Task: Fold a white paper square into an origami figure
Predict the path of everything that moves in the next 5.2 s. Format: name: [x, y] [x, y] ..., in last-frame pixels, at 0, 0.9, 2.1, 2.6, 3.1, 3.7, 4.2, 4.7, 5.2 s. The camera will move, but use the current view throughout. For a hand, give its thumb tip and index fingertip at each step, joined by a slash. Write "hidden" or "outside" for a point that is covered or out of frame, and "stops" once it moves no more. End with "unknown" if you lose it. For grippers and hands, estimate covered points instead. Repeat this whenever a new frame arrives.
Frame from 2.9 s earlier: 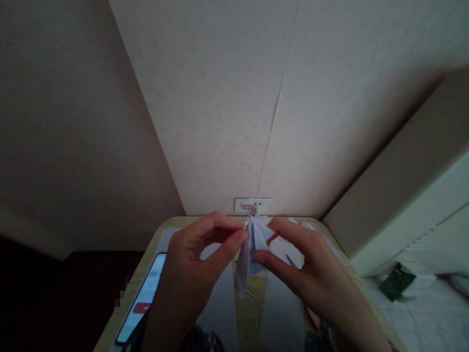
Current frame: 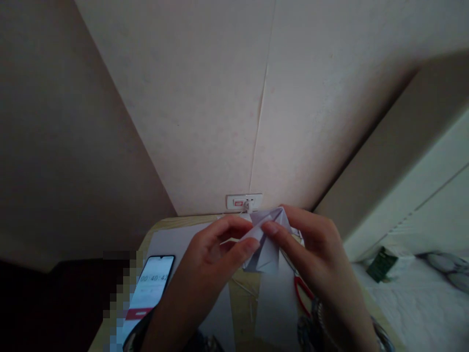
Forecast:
white folded origami paper: [264, 240] [255, 237] [274, 257] [270, 253] [253, 244] [250, 238] [247, 237] [255, 249] [255, 241]
left hand: [259, 235]/[260, 236] [257, 240]/[248, 249] [268, 263]/[274, 263] [269, 266]/[272, 278] [255, 241]/[258, 261] [258, 243]/[252, 259] [255, 241]/[254, 251] [252, 256]/[255, 267] [252, 251]/[255, 252]
right hand: [255, 219]/[254, 244] [257, 230]/[267, 251] [273, 225]/[284, 246] [268, 226]/[279, 250] [263, 231]/[272, 196] [247, 233]/[271, 257] [248, 233]/[269, 257] [250, 232]/[260, 249] [249, 239]/[255, 244]

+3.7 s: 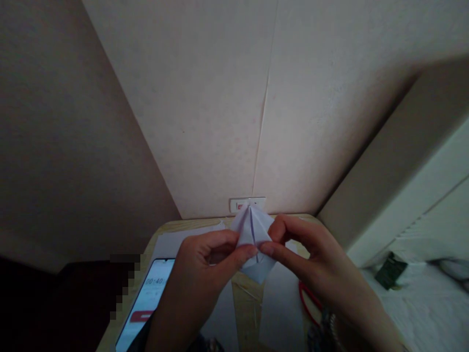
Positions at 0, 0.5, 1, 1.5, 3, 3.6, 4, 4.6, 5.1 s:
white folded origami paper: [254, 240] [250, 239] [259, 251] [258, 243] [264, 242] [259, 246] [256, 251] [253, 247] [255, 265]
left hand: [262, 244]/[256, 260] [259, 243]/[258, 252] [255, 257]/[259, 268] [256, 253]/[259, 253] [255, 236]/[253, 226] [249, 238]/[241, 247] [243, 232]/[233, 242] [250, 235]/[236, 244] [258, 245]/[235, 256]
right hand: [251, 234]/[274, 259] [251, 235]/[272, 258] [254, 233]/[264, 251] [252, 241]/[259, 245] [264, 232]/[277, 248] [259, 239]/[279, 255] [255, 235]/[274, 254] [256, 235]/[276, 257] [253, 237]/[263, 255]

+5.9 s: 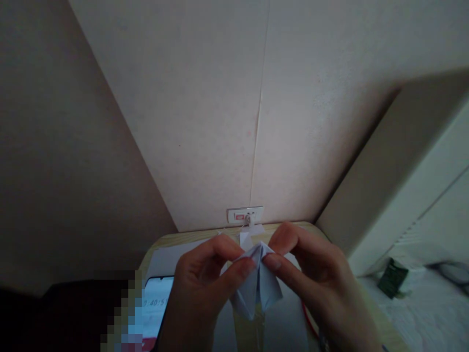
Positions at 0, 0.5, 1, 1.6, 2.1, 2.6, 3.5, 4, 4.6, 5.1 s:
white folded origami paper: [257, 278] [258, 277] [257, 292] [269, 314] [271, 274] [270, 266] [249, 248] [251, 251] [257, 241] [257, 243]
left hand: [255, 256]/[245, 274] [251, 249]/[247, 261] [259, 256]/[251, 272] [259, 272]/[253, 295] [259, 259]/[256, 270] [255, 256]/[249, 270] [237, 242]/[233, 248] [242, 250]/[236, 259] [250, 252]/[241, 252] [244, 251]/[239, 256]
right hand: [253, 249]/[274, 274] [258, 246]/[274, 273] [251, 257]/[269, 270] [256, 267]/[280, 285] [264, 245]/[273, 257] [265, 259]/[283, 271] [251, 246]/[260, 256] [256, 249]/[269, 264] [262, 238]/[273, 257] [262, 241]/[275, 264]

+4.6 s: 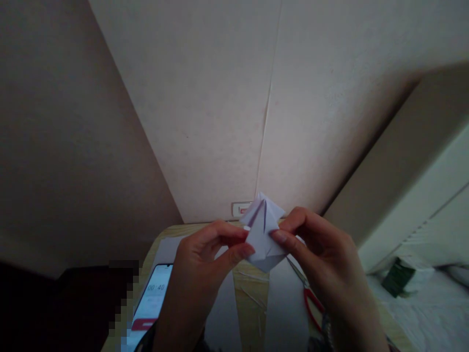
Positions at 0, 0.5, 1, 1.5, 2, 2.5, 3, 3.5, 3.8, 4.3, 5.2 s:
white folded origami paper: [264, 231] [264, 233] [266, 231] [262, 233] [259, 239] [257, 242] [251, 238] [250, 235] [251, 232] [257, 244] [252, 252]
left hand: [256, 242]/[249, 240] [251, 240]/[247, 244] [258, 246]/[256, 244] [266, 246]/[263, 241] [266, 250]/[264, 248] [269, 256]/[262, 251] [258, 250]/[254, 241] [255, 242]/[250, 247] [254, 240]/[248, 245] [254, 251]/[253, 259] [258, 249]/[251, 261]
right hand: [269, 228]/[280, 247] [269, 231]/[282, 253] [274, 230]/[281, 247] [269, 233]/[275, 247] [266, 235]/[273, 251] [263, 235]/[269, 252] [263, 250]/[273, 254] [259, 247]/[264, 256] [260, 246]/[275, 267] [248, 246]/[251, 257] [261, 242]/[275, 261]

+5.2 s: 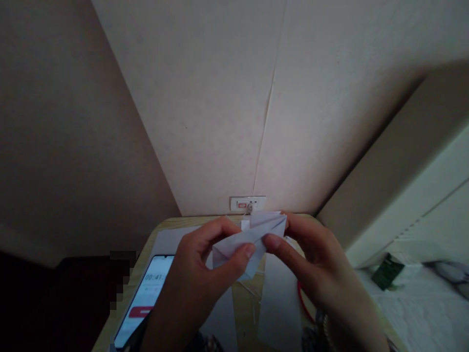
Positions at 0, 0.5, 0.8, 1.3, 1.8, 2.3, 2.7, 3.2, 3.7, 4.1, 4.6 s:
white folded origami paper: [249, 243] [259, 245] [256, 243] [258, 241] [260, 245] [260, 249] [262, 250] [261, 245] [265, 243] [250, 241] [256, 242]
left hand: [254, 240]/[247, 252] [260, 243]/[259, 245] [262, 240]/[251, 235] [262, 241]/[250, 229] [256, 242]/[259, 239] [253, 244]/[256, 232] [259, 243]/[256, 232] [265, 243]/[251, 204] [268, 241]/[244, 202] [254, 232]/[236, 199] [261, 234]/[245, 208]
right hand: [258, 233]/[271, 252] [260, 232]/[276, 246] [256, 240]/[272, 248] [264, 229]/[277, 244] [261, 238]/[264, 247] [262, 237]/[263, 248] [259, 236]/[262, 248] [267, 229]/[267, 238] [274, 223]/[281, 243] [262, 233]/[262, 236] [263, 236]/[266, 246]

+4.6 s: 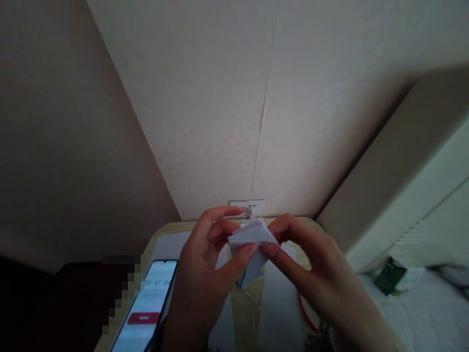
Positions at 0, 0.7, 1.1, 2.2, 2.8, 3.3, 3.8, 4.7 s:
white folded origami paper: [251, 247] [251, 245] [250, 246] [249, 244] [237, 259] [237, 238] [243, 233] [239, 233]
left hand: [256, 240]/[241, 214] [241, 230]/[222, 217] [238, 226]/[220, 221] [251, 246]/[239, 213] [239, 258]/[245, 212] [239, 237]/[209, 190] [240, 231]/[238, 232] [252, 234]/[237, 226]
right hand: [258, 241]/[261, 252] [261, 238]/[271, 257] [259, 237]/[267, 255] [252, 239]/[264, 214] [244, 252]/[250, 264] [250, 249]/[254, 262] [246, 245]/[253, 258] [249, 254]/[254, 246]

